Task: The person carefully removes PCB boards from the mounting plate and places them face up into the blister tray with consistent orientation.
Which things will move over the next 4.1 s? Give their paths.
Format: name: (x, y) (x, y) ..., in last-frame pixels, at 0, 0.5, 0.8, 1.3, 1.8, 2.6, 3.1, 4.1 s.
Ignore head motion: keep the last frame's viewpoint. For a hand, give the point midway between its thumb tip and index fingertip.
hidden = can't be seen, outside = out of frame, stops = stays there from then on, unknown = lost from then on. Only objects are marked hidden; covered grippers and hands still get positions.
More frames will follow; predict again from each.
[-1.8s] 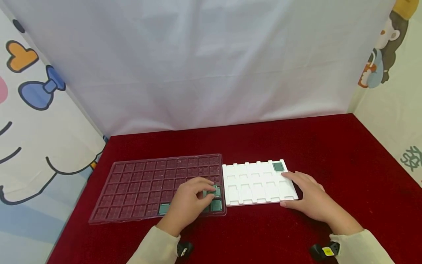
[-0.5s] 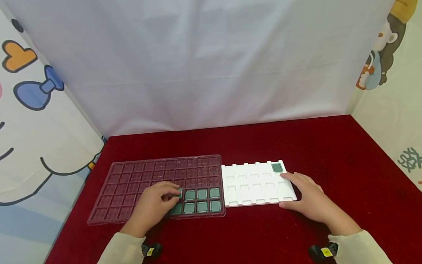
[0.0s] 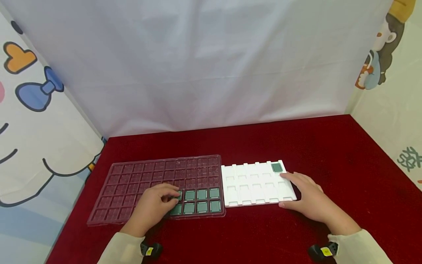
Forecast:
left hand: (179, 194) (180, 193) (180, 193) (187, 189) (197, 184) (233, 177) (246, 173) (265, 168)

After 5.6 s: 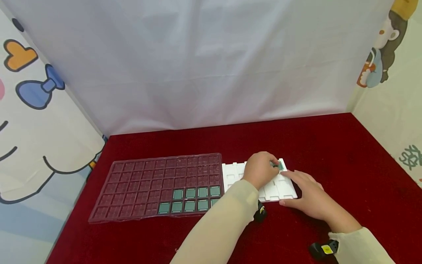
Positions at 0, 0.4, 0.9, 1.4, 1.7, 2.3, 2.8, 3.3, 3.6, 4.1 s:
small green square PCB: (277, 165) (277, 165) (277, 165) (273, 162) (272, 164) (271, 170) (263, 175) (246, 178) (236, 181) (218, 186)
left hand: (272, 165) (272, 164) (272, 164) (269, 161) (268, 163) (266, 170) (257, 174) (242, 178) (233, 181) (217, 185)

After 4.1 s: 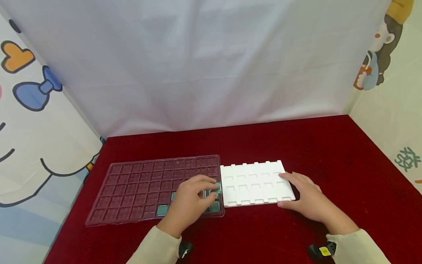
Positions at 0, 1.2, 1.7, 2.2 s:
small green square PCB: (216, 188) (169, 192) (165, 196) (165, 197)
left hand: (215, 187) (172, 192) (167, 194) (166, 194)

